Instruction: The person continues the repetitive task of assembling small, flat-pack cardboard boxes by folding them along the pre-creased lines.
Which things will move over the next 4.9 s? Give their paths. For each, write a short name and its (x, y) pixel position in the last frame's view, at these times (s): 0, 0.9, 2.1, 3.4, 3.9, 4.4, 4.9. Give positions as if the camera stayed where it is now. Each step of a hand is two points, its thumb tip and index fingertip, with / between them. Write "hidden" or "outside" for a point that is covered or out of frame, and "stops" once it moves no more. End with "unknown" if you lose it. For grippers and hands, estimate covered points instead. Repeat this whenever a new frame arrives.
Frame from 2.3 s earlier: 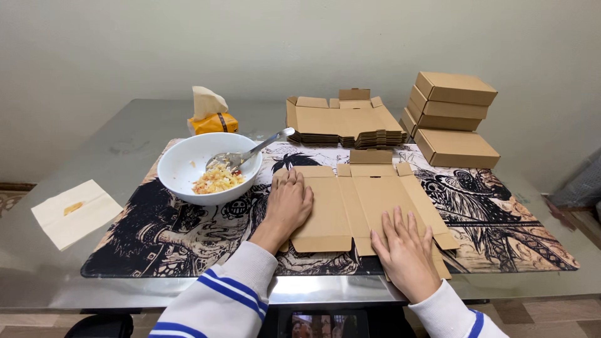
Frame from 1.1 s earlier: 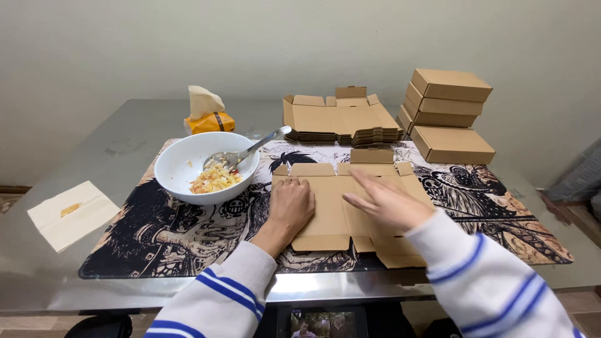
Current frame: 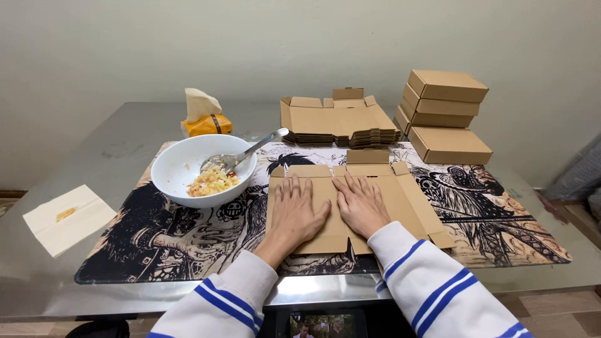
left hand: (329, 203)/(308, 182) (334, 198)/(312, 178) (356, 214)/(352, 187) (392, 246)/(380, 208) (390, 243)/(380, 208) stops
right hand: (339, 194)/(333, 181) (338, 221)/(334, 195) (356, 196)/(349, 182) (359, 337)/(368, 265) (359, 337)/(366, 265) outside/(366, 264) (358, 327)/(366, 264)

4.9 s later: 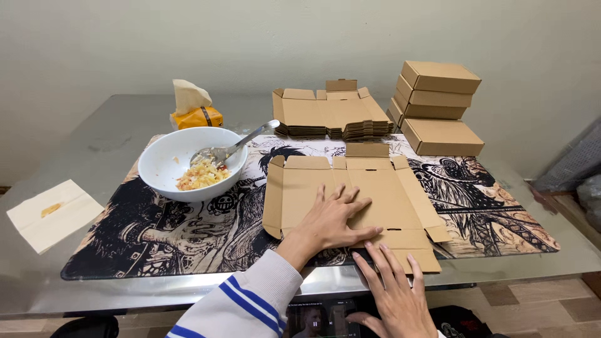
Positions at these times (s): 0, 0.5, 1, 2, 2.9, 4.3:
right hand: (349, 317)/(357, 255) (357, 304)/(356, 255) (348, 299)/(358, 256) (340, 298)/(334, 269) (345, 319)/(333, 269) (341, 319)/(333, 269)

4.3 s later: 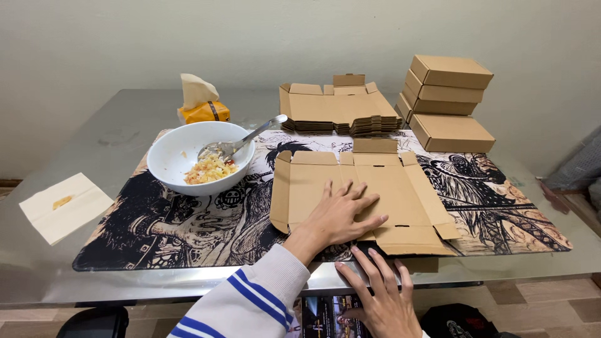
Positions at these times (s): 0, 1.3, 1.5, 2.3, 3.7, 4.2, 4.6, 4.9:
left hand: (385, 221)/(379, 197) (386, 221)/(379, 197) (385, 221)/(379, 197) (383, 224)/(378, 196) (391, 241)/(382, 201) stops
right hand: (347, 315)/(341, 264) (351, 317)/(340, 265) (353, 317)/(340, 265) (468, 210)/(448, 209) (363, 290)/(378, 238) (313, 320)/(340, 252) (331, 309)/(353, 244) (343, 315)/(353, 244)

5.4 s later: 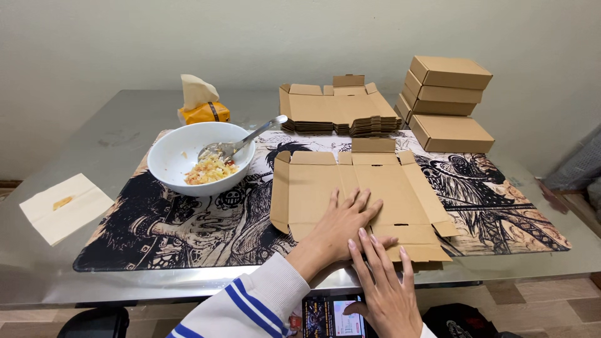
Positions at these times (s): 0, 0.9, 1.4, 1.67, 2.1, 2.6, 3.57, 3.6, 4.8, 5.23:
right hand: (341, 313)/(353, 244) (340, 311)/(352, 244) (334, 308)/(353, 244) (340, 306)/(353, 245) (336, 303)/(353, 245) (334, 299)/(353, 245) (334, 296)/(353, 244) (334, 296)/(353, 244) (335, 296)/(353, 244) (325, 298)/(353, 246)

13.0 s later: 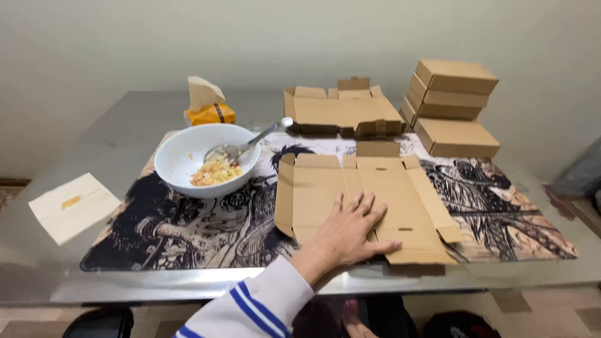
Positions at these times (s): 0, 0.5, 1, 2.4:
left hand: (400, 247)/(385, 206) (405, 260)/(403, 230) (412, 276)/(398, 258) (382, 305)/(337, 307)

